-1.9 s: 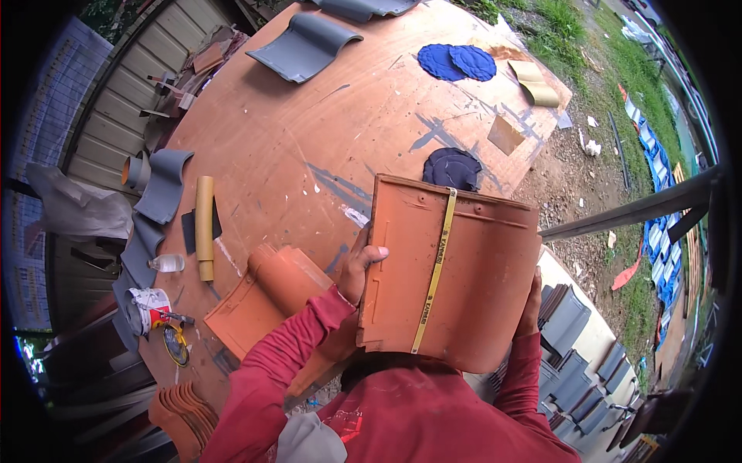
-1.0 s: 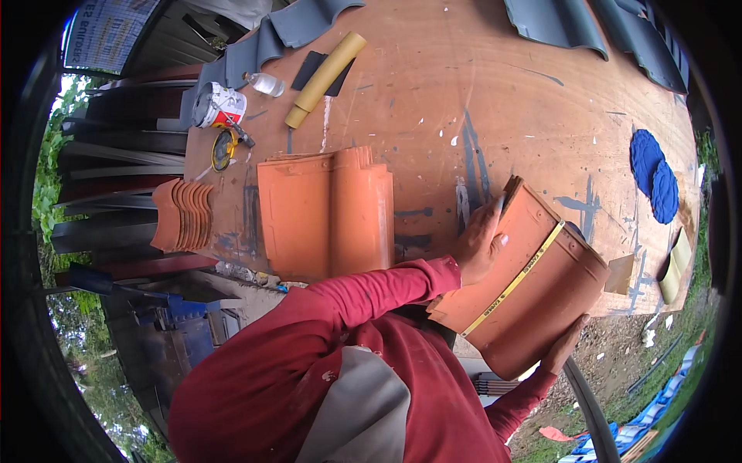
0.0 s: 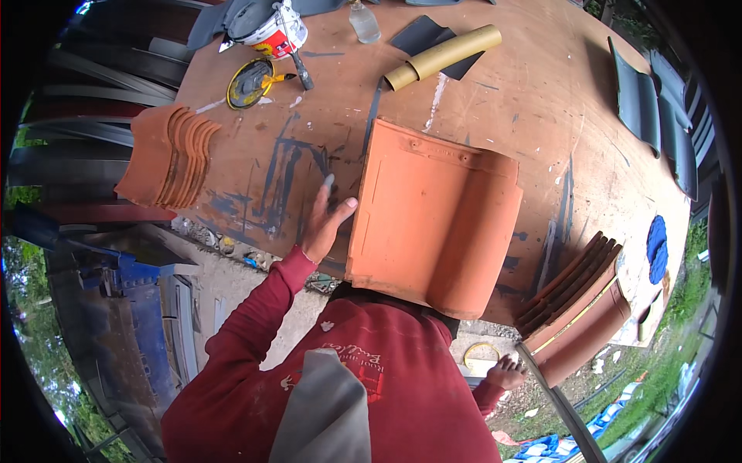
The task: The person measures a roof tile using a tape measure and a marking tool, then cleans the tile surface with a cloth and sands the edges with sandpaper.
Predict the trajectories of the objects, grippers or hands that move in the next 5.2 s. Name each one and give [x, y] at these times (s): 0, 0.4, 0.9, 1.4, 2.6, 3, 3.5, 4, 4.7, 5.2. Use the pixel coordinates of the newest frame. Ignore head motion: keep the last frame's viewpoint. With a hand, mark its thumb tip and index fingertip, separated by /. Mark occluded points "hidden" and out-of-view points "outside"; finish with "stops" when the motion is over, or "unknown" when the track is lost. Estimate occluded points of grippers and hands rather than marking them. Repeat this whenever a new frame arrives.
bundle of terracotta roof tiles: [576, 315] [576, 315] [576, 315] [576, 315] [563, 309] [568, 300] [549, 294] [527, 256] [550, 268] [550, 268]
stack of terracotta roof tiles: [434, 220] [428, 210] [334, 194] [219, 173] [472, 346] stops
yellow strap: [576, 316] hidden hidden hidden [558, 301] [562, 292] [536, 289] [515, 267] [542, 271] [539, 269]
terracotta roof tile: [583, 328] [583, 328] [583, 328] [583, 328] [566, 312] [571, 303] [551, 297] [529, 258] [550, 268] [550, 268]
left hand: [359, 205]/[341, 177] [389, 255]/[373, 206] [317, 233]/[321, 193] [207, 202]/[193, 175] [554, 298]/[558, 260] [536, 270]/[535, 257] [480, 273]/[480, 272] [461, 275]/[443, 264] [526, 296]/[549, 282] [534, 284]/[543, 283]
right hand: [532, 366]/[526, 357] [530, 247]/[519, 235] [465, 241]/[459, 227] [321, 195]/[326, 197] [569, 357]/[558, 341] [587, 352]/[574, 339] [583, 338]/[583, 319] [589, 254]/[577, 254] [578, 329]/[584, 327] [560, 321]/[563, 316]

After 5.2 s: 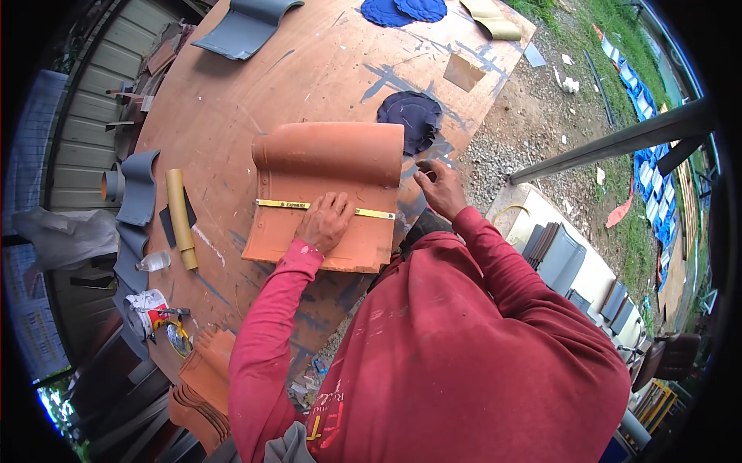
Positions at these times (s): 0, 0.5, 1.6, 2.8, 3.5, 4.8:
yellow strap: [326, 208] [321, 215] [325, 214] [327, 219] [331, 219] [416, 213]
thin rectangular metal sheet: [435, 156] [444, 136] [438, 145] [439, 193] [454, 213] [450, 68]
left hand: [342, 215]/[347, 202] [327, 227]/[334, 211] [339, 264]/[326, 225] [314, 272]/[327, 217] [315, 263]/[329, 216] [285, 320]/[291, 326]
right hand: [418, 175]/[420, 165] [446, 146]/[457, 134] [439, 149]/[447, 145] [438, 223]/[438, 213] [444, 238]/[444, 233] [452, 77]/[448, 79]

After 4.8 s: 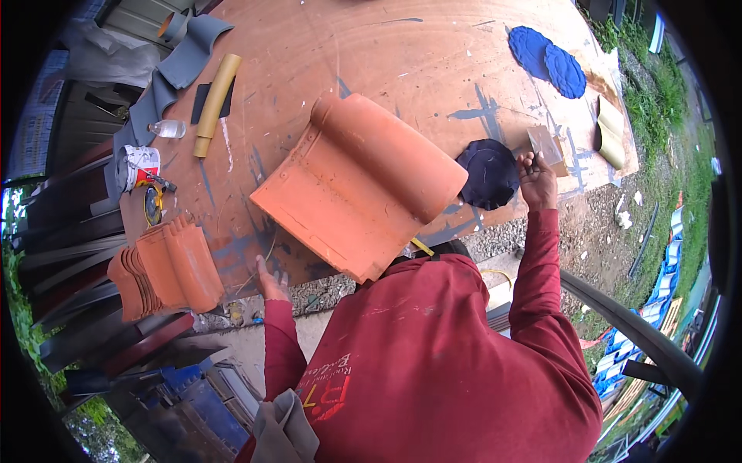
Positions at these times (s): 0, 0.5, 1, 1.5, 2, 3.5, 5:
dark navy cloth: [487, 174] [489, 168] [557, 150] [284, 195] [272, 195] [399, 290] [310, 243]
left hand: [255, 255]/[257, 259] [317, 233]/[301, 229] [278, 194]/[277, 191] [288, 203]/[275, 191] [274, 186]/[271, 178] [257, 175]/[264, 173] [254, 182]/[274, 176]
right hand: [540, 154]/[536, 154] [476, 194]/[482, 164] [561, 144]/[553, 139] [308, 207]/[292, 186] [294, 211]/[285, 187] [411, 292]/[402, 273] [327, 252]/[301, 232]

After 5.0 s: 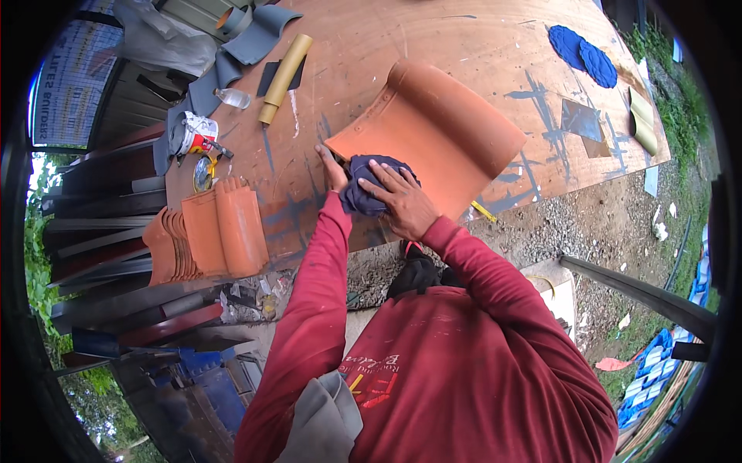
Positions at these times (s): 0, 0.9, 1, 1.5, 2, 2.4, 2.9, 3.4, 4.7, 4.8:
dark navy cloth: [377, 185] [436, 75] [376, 142] [543, 128] [494, 198] [452, 217] [382, 102] [390, 90] [356, 130] [327, 147]
left hand: [315, 142]/[331, 146] [361, 159]/[356, 154] [361, 164]/[357, 158] [352, 160]/[347, 157] [327, 161]/[328, 159] [323, 160]/[316, 158] [386, 233]/[377, 221] [357, 312]/[348, 309] [381, 311]/[385, 311] [377, 305]/[381, 306]
right hand: [388, 206]/[366, 179] [440, 103]/[423, 78] [395, 166]/[370, 145] [539, 143]/[543, 121] [498, 216]/[500, 191] [455, 247]/[447, 221] [372, 117]/[366, 106] [379, 107]/[374, 100] [375, 151]/[358, 137] [352, 157]/[325, 146]

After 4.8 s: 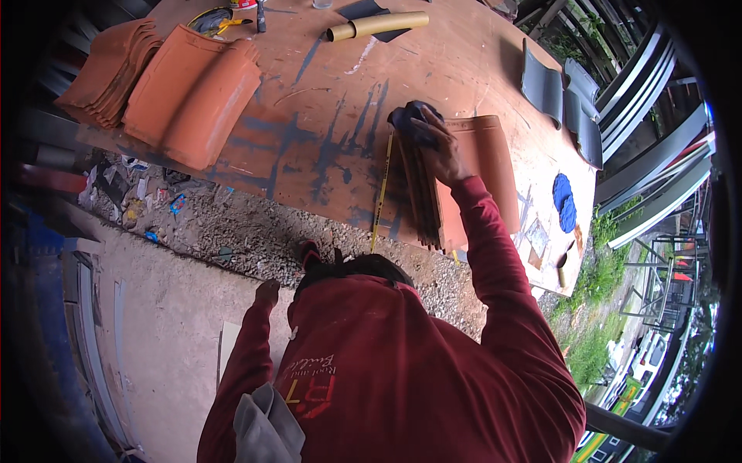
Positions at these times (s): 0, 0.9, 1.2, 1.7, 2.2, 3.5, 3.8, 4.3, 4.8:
dark navy cloth: [415, 123] [506, 176] [524, 183] [554, 215] [290, 109] [473, 188] [499, 218] [513, 229] [539, 257]
terracotta roof tile: [468, 182] [458, 174] [474, 170] [517, 131] [218, 80] [205, 92] stops
terracotta roof tile: hidden hidden hidden [457, 178] [457, 178] [457, 178] [447, 177] [511, 193] [548, 234]
left hand: [278, 281]/[279, 285] [433, 179]/[399, 153] [437, 175]/[412, 147] [457, 119]/[425, 78] [176, 39]/[169, 33] [359, 141]/[355, 135] [394, 117]/[385, 113] [521, 157]/[515, 133] [522, 241]/[528, 207]
right hand: [424, 148]/[417, 121] [503, 171]/[499, 173] [515, 178]/[512, 177] [547, 204]/[568, 197] [290, 86]/[288, 92] [474, 192]/[480, 195] [507, 214]/[507, 217] [519, 226]/[518, 223] [548, 252]/[544, 247]

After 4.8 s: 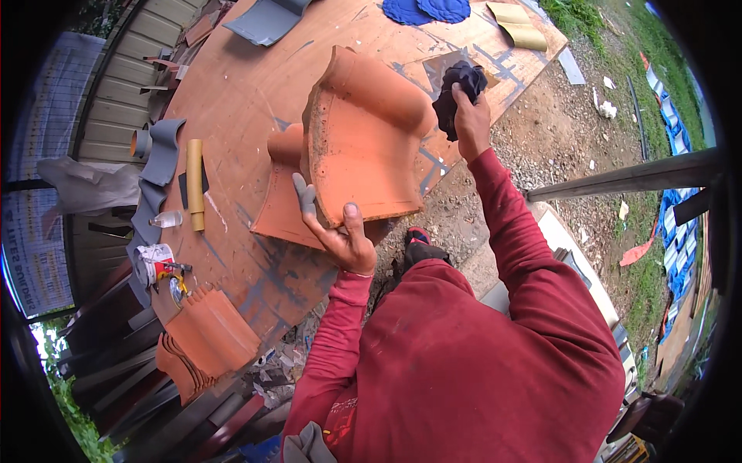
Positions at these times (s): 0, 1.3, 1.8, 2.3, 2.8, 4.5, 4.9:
dark navy cloth: [459, 97] [419, 109] [391, 87] [438, 114] [400, 141] [423, 210] [393, 185]
terracotta roof tile: [365, 139] [390, 127] [392, 153] [391, 138] [392, 133] [372, 138] [362, 146]
left hand: [345, 203]/[303, 184] [383, 193]/[330, 155] [367, 203]/[350, 185] [342, 186]/[334, 169] [327, 175]/[324, 170] [322, 170]/[296, 156] [315, 165]/[291, 152]
right hand: [455, 83]/[450, 82] [423, 88]/[410, 84] [409, 104]/[388, 70] [432, 105]/[424, 89] [400, 128]/[392, 108] [417, 197]/[409, 191] [401, 183]/[397, 169]

